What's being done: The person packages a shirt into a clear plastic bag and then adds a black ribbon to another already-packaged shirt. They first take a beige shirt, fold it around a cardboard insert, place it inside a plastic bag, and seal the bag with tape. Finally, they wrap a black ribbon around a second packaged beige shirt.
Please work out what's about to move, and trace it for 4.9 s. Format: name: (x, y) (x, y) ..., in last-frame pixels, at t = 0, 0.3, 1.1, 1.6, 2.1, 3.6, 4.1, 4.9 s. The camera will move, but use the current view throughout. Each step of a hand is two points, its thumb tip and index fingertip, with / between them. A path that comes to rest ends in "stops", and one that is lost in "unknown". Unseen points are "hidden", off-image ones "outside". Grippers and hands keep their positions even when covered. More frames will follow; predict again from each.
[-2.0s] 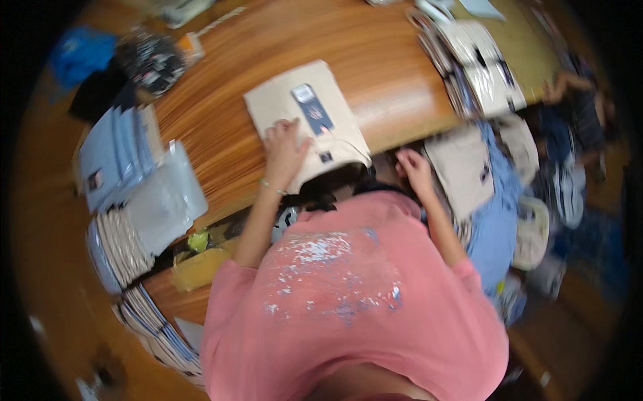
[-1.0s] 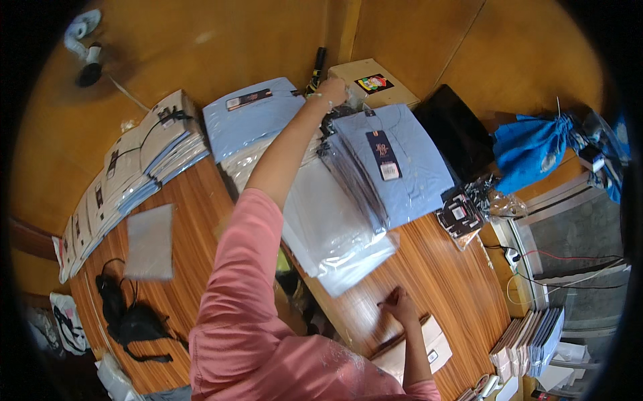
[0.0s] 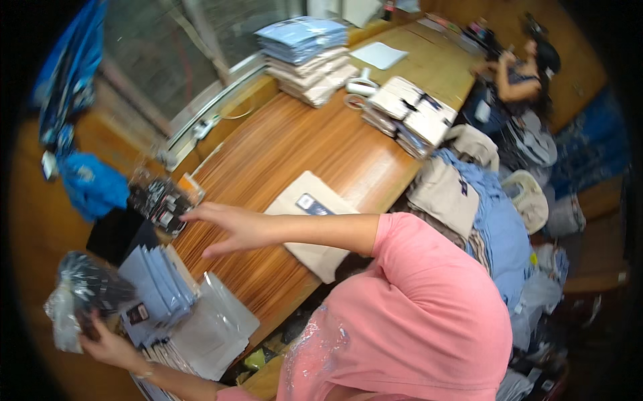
plastic bag of black tags: (88, 294) (350, 154) (459, 73) (459, 73) (459, 73) (459, 73) hidden hidden
clear bag of white label stacks: hidden hidden hidden hidden hidden (504, 145) (447, 77) (447, 77)
left hand: (90, 309)/(77, 311) (364, 177)/(353, 149) (409, 231)/(393, 211) (408, 208)/(405, 194) (402, 243)/(393, 228) (385, 170)/(375, 159) (391, 173)/(378, 160) (383, 257)/(384, 254)
right hand: (208, 259)/(184, 218) (385, 166)/(387, 122) (459, 92)/(468, 97) (446, 231)/(448, 226) (410, 249)/(409, 247) (520, 141)/(514, 143) (468, 71)/(473, 65) (387, 273)/(387, 267)

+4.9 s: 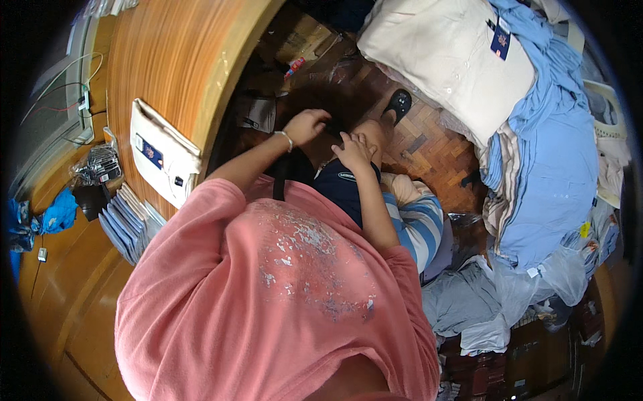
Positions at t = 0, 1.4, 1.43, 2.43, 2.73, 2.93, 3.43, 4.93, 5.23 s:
yellow-taped package of white labels: (306, 40) (306, 40) (306, 40) (306, 40) (306, 40) (306, 40) (306, 40) (348, 105) (336, 182)
left hand: (324, 126)/(328, 119) (324, 54)/(322, 43) (324, 56)/(322, 44) (304, 154)/(302, 149) (337, 178)/(339, 175) (327, 167)/(326, 165) (231, 257)/(218, 266) (278, 255)/(278, 269) (306, 261)/(312, 253)
right hand: (335, 147)/(343, 133) (341, 146)/(352, 133) (341, 146)/(352, 133) (373, 100)/(373, 94) (360, 89)/(361, 82) (341, 100)/(341, 95) (296, 86)/(298, 85) (314, 137)/(314, 131) (283, 234)/(280, 218)

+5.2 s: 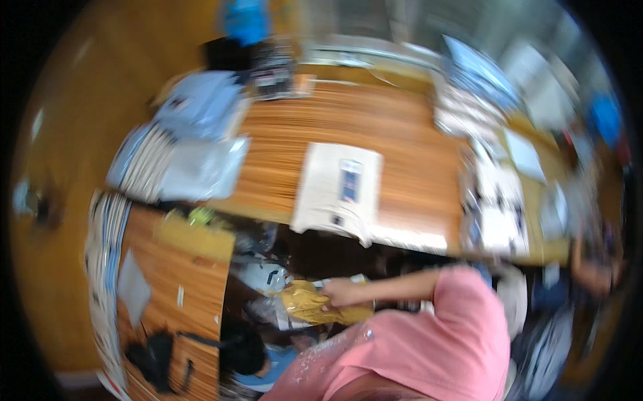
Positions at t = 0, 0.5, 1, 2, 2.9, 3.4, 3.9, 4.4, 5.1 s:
folded beige shirt with navy tag: (339, 190) (339, 190) (339, 190) (330, 187) (331, 178) stops
yellow-taped package of white labels: (314, 303) (457, 265) (580, 231) (555, 191) stops
clear plastic shirt bag: hidden hidden hidden (198, 173) (187, 177) (186, 173) (180, 167) (180, 159) (310, 79)
left hand: (271, 327)/(266, 324) (318, 241)/(336, 226) (419, 273)/(420, 264) (209, 168)/(209, 165) (177, 187)/(173, 184) (196, 172)/(188, 162) (207, 181)/(195, 173) (206, 166)/(191, 157) (297, 112)/(299, 98)
right hand: (323, 310)/(324, 300) (545, 313)/(552, 287) (601, 221)/(602, 214) (329, 215)/(325, 199) (205, 173)/(206, 167) (205, 176)/(204, 171) (186, 159)/(188, 154) (184, 138)/(187, 134) (351, 28)/(348, 31)

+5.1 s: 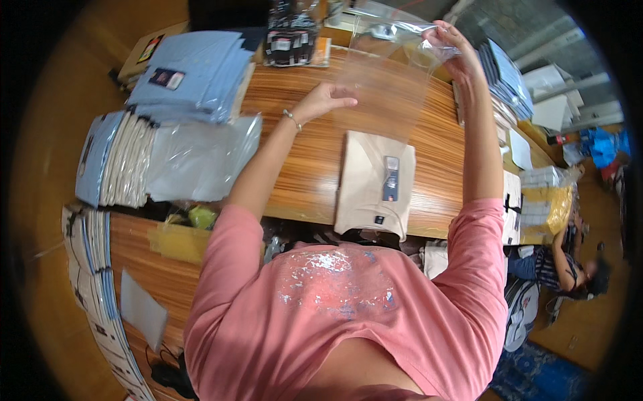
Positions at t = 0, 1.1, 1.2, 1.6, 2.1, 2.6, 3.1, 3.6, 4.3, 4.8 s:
clear plastic shirt bag: (387, 72) (377, 103) (380, 101) (396, 93) (382, 105) (387, 106) (380, 109) (384, 124) (374, 170) (370, 184)
left hand: (354, 101)/(351, 80) (349, 109)/(347, 109) (363, 104)/(362, 103) (362, 113)/(363, 118) (363, 122)/(364, 125) (354, 119)/(355, 121) (346, 134)/(342, 132) (342, 158)/(341, 152) (332, 209)/(328, 209) (333, 226)/(328, 224)
right hand: (444, 29)/(432, 26) (408, 126)/(412, 122) (398, 119)/(403, 113) (419, 107)/(414, 103) (412, 136)/(408, 137) (414, 138)/(411, 136) (401, 149)/(403, 150) (404, 172)/(404, 173) (396, 219)/(397, 221) (394, 230)/(394, 234)

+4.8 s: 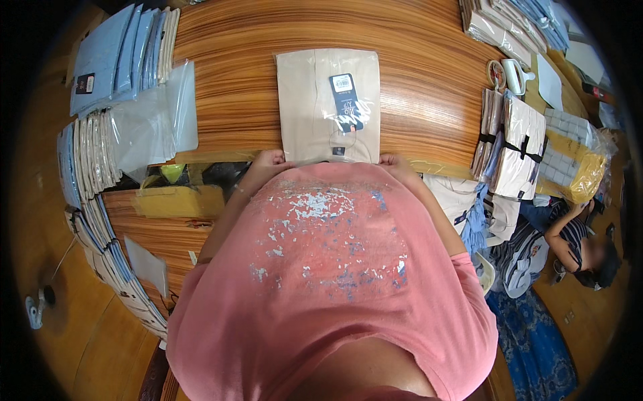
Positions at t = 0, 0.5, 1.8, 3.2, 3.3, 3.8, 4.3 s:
folded beige shirt with navy tag: (330, 106) (331, 58) (356, 40) (347, 43) (352, 45) stops
clear plastic shirt bag: (330, 108) (332, 64) (353, 51) (347, 56) stops
left hand: (294, 159)/(291, 155) (339, 110)/(346, 72) (371, 73)/(364, 44) (337, 122)/(335, 102) (349, 88)/(351, 67) (369, 95)/(389, 79) (369, 95)/(389, 79)
right hand: (372, 159)/(373, 163) (364, 106)/(362, 101) (363, 87)/(361, 80) (347, 95)/(345, 80) (339, 108)/(337, 96) (325, 112)/(326, 106) (322, 145)/(322, 139)

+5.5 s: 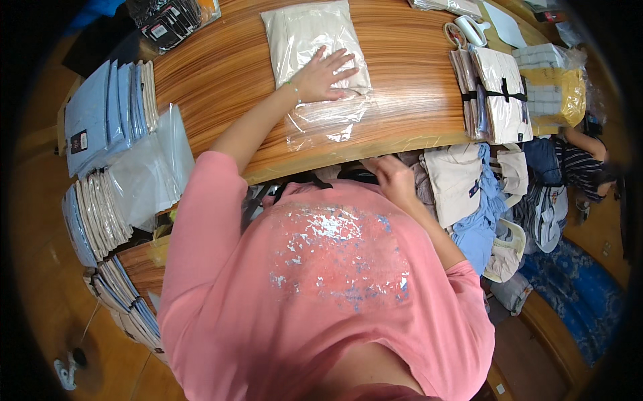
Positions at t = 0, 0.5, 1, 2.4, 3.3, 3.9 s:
folded beige shirt with navy tag: (314, 50) (316, 53) (316, 53) (321, 63) (316, 65) (316, 68)
clear plastic shirt bag: (318, 70) (319, 67) (323, 70) (323, 81) (325, 91) (322, 92)
left hand: (346, 94)/(357, 70) (306, 127)/(301, 109) (309, 131)/(305, 124) (359, 109)/(374, 103) (351, 108)/(372, 101) (305, 130)/(309, 121)
right hand: (380, 167)/(375, 156) (381, 104)/(377, 95) (381, 111)/(381, 109) (377, 143)/(377, 138) (383, 160)/(378, 153) (380, 123)/(374, 117)

